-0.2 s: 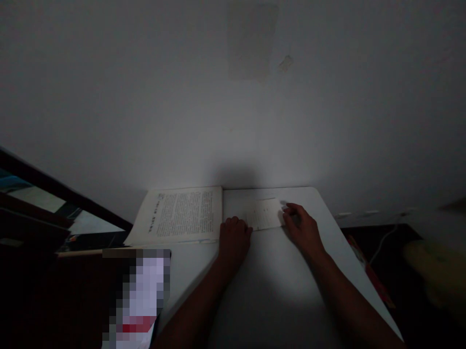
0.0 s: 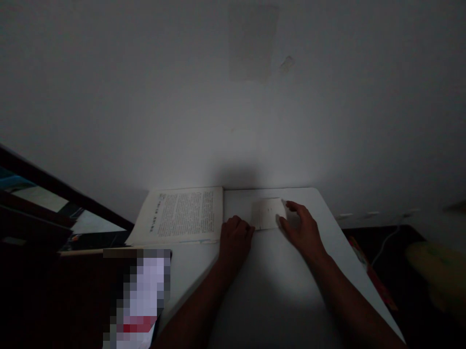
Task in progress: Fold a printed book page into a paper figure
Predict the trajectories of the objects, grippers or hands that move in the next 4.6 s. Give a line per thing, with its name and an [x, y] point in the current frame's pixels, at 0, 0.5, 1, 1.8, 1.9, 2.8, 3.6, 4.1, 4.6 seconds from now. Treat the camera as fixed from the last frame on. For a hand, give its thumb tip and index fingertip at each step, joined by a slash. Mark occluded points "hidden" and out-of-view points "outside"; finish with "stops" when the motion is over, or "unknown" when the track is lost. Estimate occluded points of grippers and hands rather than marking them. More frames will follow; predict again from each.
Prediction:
left hand: [252, 228]/[249, 232] [258, 232]/[263, 230] [250, 233]/[258, 226] [249, 228]/[253, 226] [249, 228]/[253, 226] [253, 229]/[256, 224] [272, 252]/[269, 230] stops
right hand: [282, 217]/[286, 202] [284, 223]/[283, 218] [284, 233]/[274, 228] [270, 250]/[264, 242] [269, 247]/[265, 242] [275, 222]/[281, 232] stops

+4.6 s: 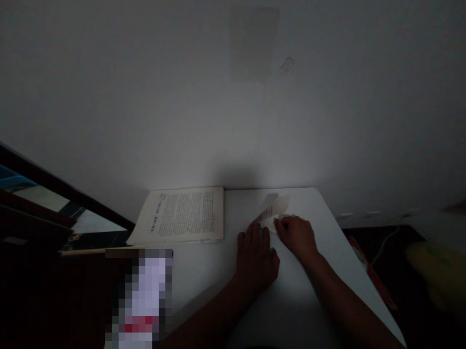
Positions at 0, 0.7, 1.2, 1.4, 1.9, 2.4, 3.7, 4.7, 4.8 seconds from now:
left hand: [273, 252]/[269, 230] [271, 249]/[263, 227] [267, 245]/[257, 224] [267, 244]/[256, 224] [266, 245]/[255, 225] [267, 244]/[255, 226] [268, 246]/[262, 227] stops
right hand: [277, 220]/[281, 230] [277, 219]/[281, 230] [277, 220]/[281, 230] [276, 220]/[281, 230] [277, 220]/[281, 230] [277, 220]/[281, 229] [277, 220]/[282, 229] [272, 230]/[285, 230] [276, 233]/[287, 231]

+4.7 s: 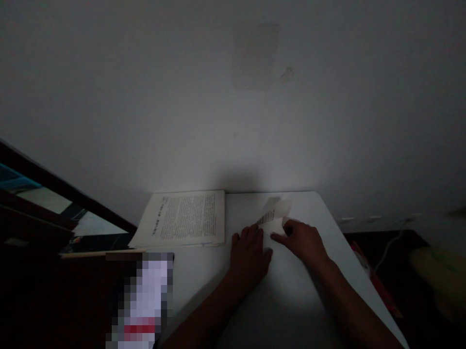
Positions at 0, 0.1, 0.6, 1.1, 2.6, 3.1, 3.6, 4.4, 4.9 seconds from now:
folded printed book page: [275, 218] [275, 219] [281, 226] [281, 238] [270, 240] stops
left hand: [270, 250]/[265, 232] [269, 251]/[264, 232] [268, 249]/[263, 233] [269, 249]/[263, 236] [251, 242]/[263, 234] [260, 245]/[265, 236] [268, 256]/[270, 241] [270, 256]/[267, 254] [263, 255]/[261, 254]
right hand: [274, 234]/[286, 234] [277, 237]/[288, 235] [297, 238]/[301, 230] [287, 228]/[283, 214] [278, 239]/[270, 235] [275, 244]/[268, 235] [274, 246]/[267, 234] [276, 258]/[270, 240] [279, 250]/[274, 251]

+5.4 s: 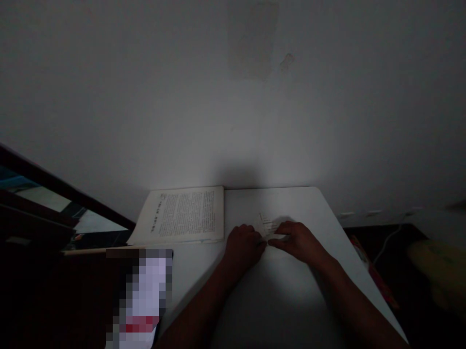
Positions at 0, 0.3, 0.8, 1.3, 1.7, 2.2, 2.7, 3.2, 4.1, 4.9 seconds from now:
folded printed book page: [267, 238] [267, 237] [265, 238] [265, 240] [267, 232] [260, 225] [257, 226] [254, 230] [256, 230] [259, 231]
left hand: [264, 245]/[258, 244] [264, 242]/[256, 241] [253, 241]/[245, 236] [242, 245]/[234, 238] [257, 241]/[255, 237] [272, 253]/[266, 232] [266, 256]/[256, 233] [267, 257]/[259, 235] stops
right hand: [271, 242]/[270, 236] [269, 241]/[271, 234] [273, 240]/[278, 237] [274, 239]/[279, 235] [273, 233]/[277, 227] [266, 227]/[272, 222] [265, 228]/[273, 222] [260, 230]/[269, 224] [264, 233]/[271, 223] [285, 232]/[288, 225]

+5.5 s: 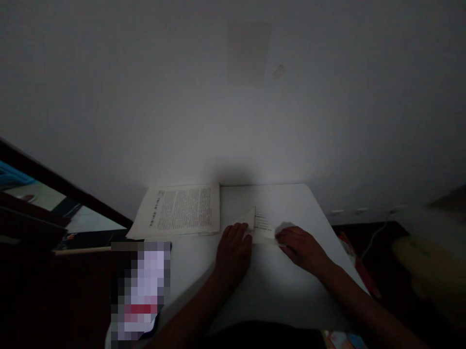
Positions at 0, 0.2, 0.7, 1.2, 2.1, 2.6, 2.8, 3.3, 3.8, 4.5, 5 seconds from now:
left hand: [248, 244]/[252, 239] [246, 245]/[250, 244] [244, 237]/[246, 237] [250, 235]/[248, 236] [260, 233]/[251, 229] [261, 234]/[251, 225] [260, 234]/[251, 225] [260, 234]/[251, 225] [262, 233]/[252, 226] [245, 235]/[238, 224] [233, 235]/[226, 228]
right hand: [281, 245]/[276, 243] [283, 246]/[276, 243] [278, 238]/[276, 239] [274, 235]/[275, 234] [276, 234]/[281, 235] [265, 232]/[272, 223] [265, 232]/[273, 222] [282, 234]/[286, 225] [269, 232]/[273, 235] [266, 232]/[271, 236] [257, 233]/[272, 234]

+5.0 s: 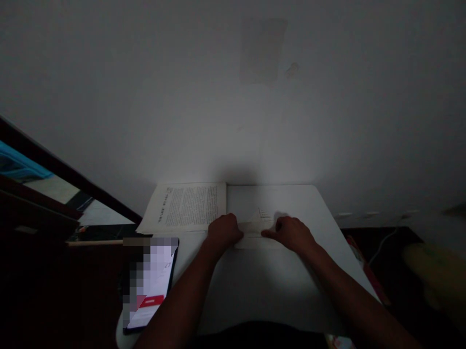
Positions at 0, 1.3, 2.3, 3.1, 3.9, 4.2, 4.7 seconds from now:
left hand: [240, 234]/[233, 226] [257, 255]/[263, 240] [257, 257]/[264, 240] [254, 252]/[255, 237] [243, 254]/[238, 240] [261, 258]/[263, 240] [262, 257]/[260, 237]
right hand: [263, 232]/[278, 234] [269, 251]/[261, 241] [267, 250]/[258, 240] [267, 250]/[259, 241] [266, 250]/[260, 243] [267, 250]/[258, 242] [287, 244]/[284, 234]

